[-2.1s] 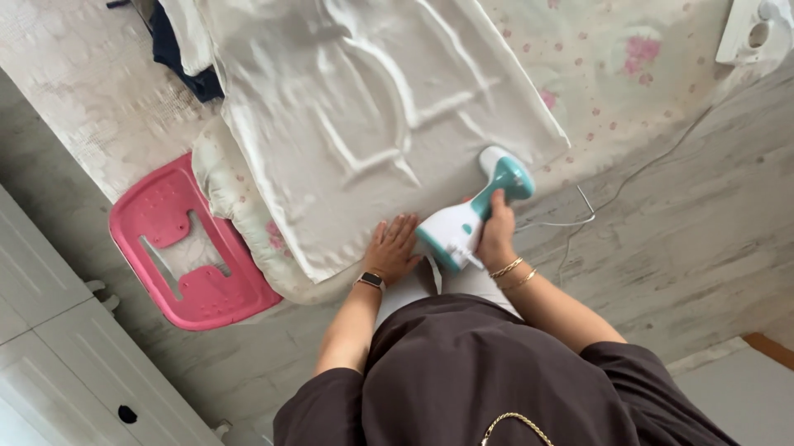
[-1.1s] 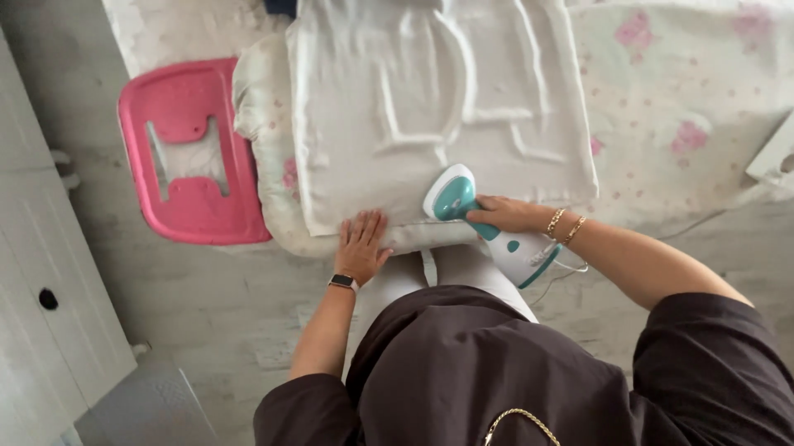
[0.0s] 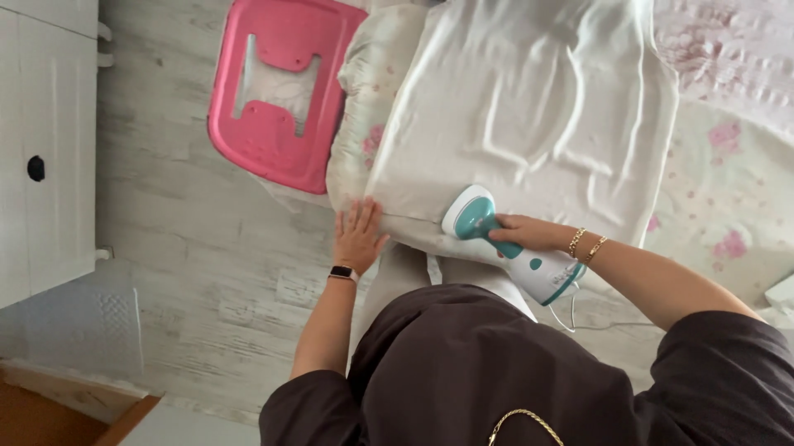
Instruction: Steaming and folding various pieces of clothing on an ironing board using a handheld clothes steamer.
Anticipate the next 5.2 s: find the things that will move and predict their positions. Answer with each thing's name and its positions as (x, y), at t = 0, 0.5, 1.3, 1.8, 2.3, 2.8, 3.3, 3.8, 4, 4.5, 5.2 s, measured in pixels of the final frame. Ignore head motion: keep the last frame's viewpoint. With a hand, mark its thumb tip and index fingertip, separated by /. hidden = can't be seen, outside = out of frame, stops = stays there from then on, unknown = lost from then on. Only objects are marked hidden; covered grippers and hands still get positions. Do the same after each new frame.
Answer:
teal and white handheld steamer: (511, 247) (486, 227) (443, 231) (433, 219) (437, 171) (449, 140) (469, 233) (468, 169) (455, 221) (491, 235) (501, 195)
left hand: (386, 235)/(378, 202) (386, 236)/(382, 205) (368, 233)/(357, 205) (366, 237)/(354, 210) (364, 239)/(353, 214) (375, 224)/(371, 203) (390, 169)/(400, 158) (383, 165)/(388, 148) (380, 164)/(385, 148) (406, 215)/(415, 207) (421, 256)/(440, 243)
right hand: (491, 233)/(484, 232) (467, 212)/(464, 209) (422, 213)/(418, 213) (412, 200)/(411, 198) (421, 150)/(420, 157) (441, 111)/(436, 129) (456, 207)/(456, 209) (467, 145)/(458, 162) (443, 198)/(438, 203) (483, 216)/(475, 222) (513, 170)/(494, 181)

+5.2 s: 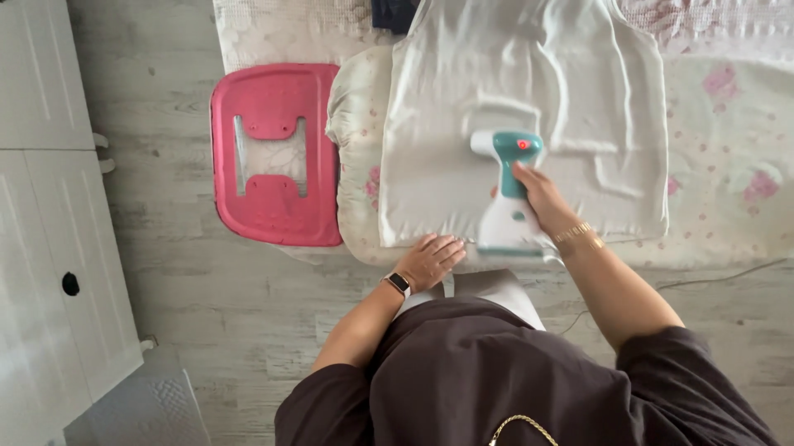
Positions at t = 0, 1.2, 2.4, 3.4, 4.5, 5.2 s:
teal and white handheld steamer: (512, 192) (570, 252) (570, 259) (573, 227) (627, 230) (430, 222)
left hand: (450, 266)/(465, 249) (489, 275)/(509, 246) (503, 272)/(520, 241) (473, 249)/(479, 216) (473, 250)/(478, 215) (431, 257)/(433, 233)
right hand: (518, 165)/(502, 180) (574, 228)/(558, 237) (584, 237)/(564, 239) (611, 223)/(583, 217) (666, 229)/(634, 216) (424, 197)/(421, 204)

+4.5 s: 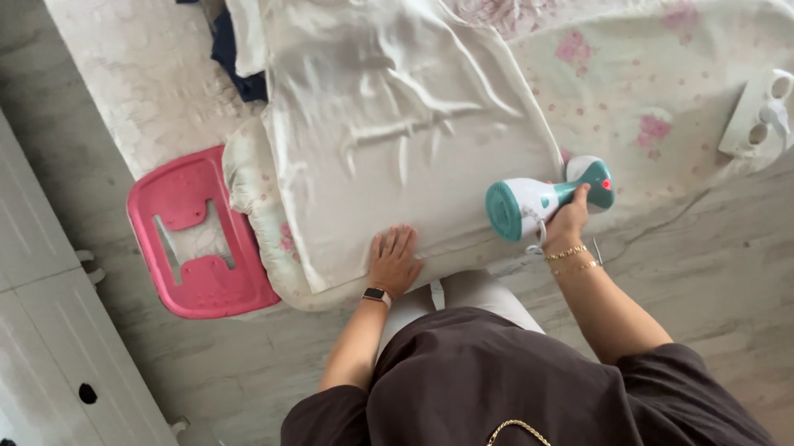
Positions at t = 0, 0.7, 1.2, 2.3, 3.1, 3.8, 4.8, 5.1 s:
teal and white handheld steamer: (555, 197) (360, 253) (306, 161) (314, 143) (345, 161) (348, 219) (321, 173) (315, 159)
left hand: (420, 263)/(410, 230) (389, 281)/(383, 258) (392, 279)/(382, 251) (385, 285)/(383, 258) (381, 284)/(378, 257) (384, 283)/(384, 260) (383, 281)/(380, 255) (383, 281)/(380, 255)
right hand: (586, 185)/(558, 182) (345, 234)/(350, 239) (292, 134)/(295, 148) (303, 113)/(305, 126) (336, 132)/(335, 144) (336, 191)/(337, 202) (308, 141)/(311, 154) (301, 129)/(305, 142)

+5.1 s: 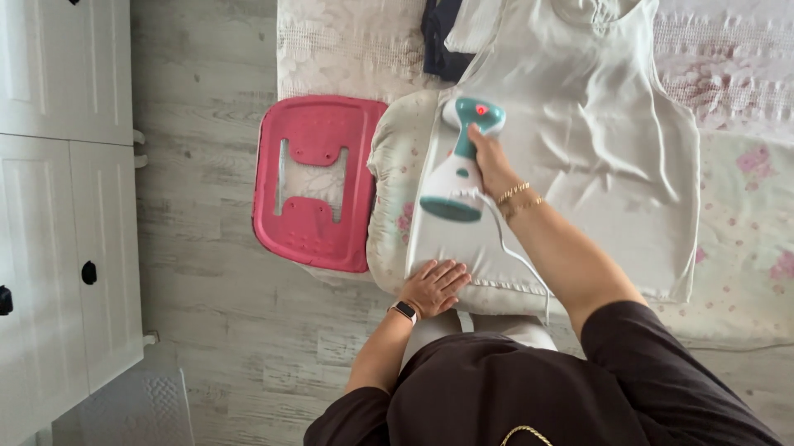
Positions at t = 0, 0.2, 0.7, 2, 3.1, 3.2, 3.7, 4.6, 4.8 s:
teal and white handheld steamer: (463, 159) (479, 148) (508, 226) (586, 204) (632, 216) (638, 203) (643, 331) (672, 272) (656, 339)
left hand: (458, 297)/(469, 273) (458, 297)/(469, 273) (456, 297)/(468, 273) (516, 331)/(538, 304) (543, 345)/(569, 317) (542, 345)/(568, 318) (562, 351)/(582, 328) (561, 353)/(588, 334) (563, 355)/(588, 334)
right hand: (471, 126)/(459, 137) (490, 117)/(473, 130) (514, 199)/(501, 208) (582, 169)/(563, 176) (625, 181)/(604, 187) (632, 166)/(612, 170) (630, 295)/(607, 300) (653, 242)/(628, 248) (641, 309)/(620, 311)

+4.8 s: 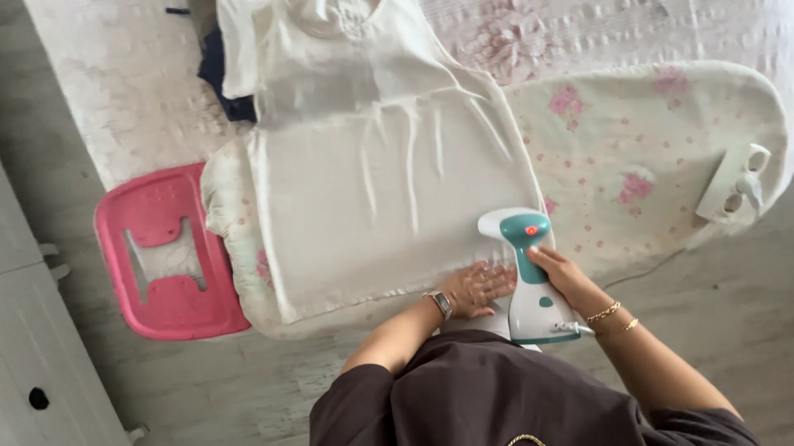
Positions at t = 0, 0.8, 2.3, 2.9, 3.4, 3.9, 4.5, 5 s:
teal and white handheld steamer: (532, 275) (545, 278) (662, 199) (650, 182) stops
white satin sleeveless top: (385, 141) (385, 141) (385, 141) (385, 141) (386, 145) (409, 244) (410, 225) (412, 219)
left hand: (495, 315)/(513, 286) (471, 302)/(481, 284) (387, 290)/(378, 267) (286, 285)/(264, 280) (287, 297)/(285, 290) (304, 373)/(305, 361) (280, 278)/(264, 276) (266, 242)/(260, 247)
right hand: (531, 247)/(519, 255) (535, 248)/(522, 257) (653, 184)/(670, 175) (629, 184)/(641, 184) (550, 223)/(558, 222) (563, 331)/(566, 326) (536, 213)/(541, 209) (533, 173)/(545, 169)

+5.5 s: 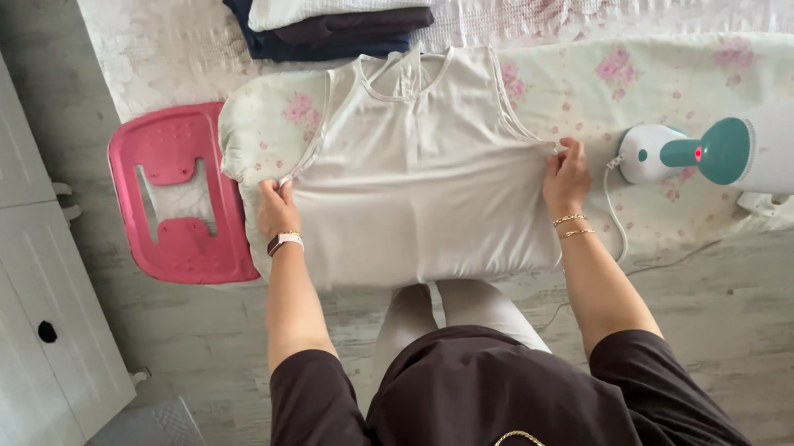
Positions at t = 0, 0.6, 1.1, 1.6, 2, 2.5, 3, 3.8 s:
teal and white handheld steamer: (682, 152) (682, 152) (638, 186) (418, 296) (401, 259) (391, 262) (364, 255) (326, 255)
left hand: (287, 181)/(276, 185) (348, 271)/(332, 252) (320, 260)/(311, 239) (316, 255)/(313, 226) (310, 259)/(306, 229) (313, 249)/(312, 219) (303, 227)/(296, 196) (298, 112)/(281, 93)
right hand: (551, 156)/(564, 142) (651, 166)/(710, 168) (652, 174)/(673, 165) (420, 269)/(413, 274) (406, 233)/(398, 244) (392, 232)/(387, 244) (365, 222)/(362, 233) (325, 222)/(328, 235)

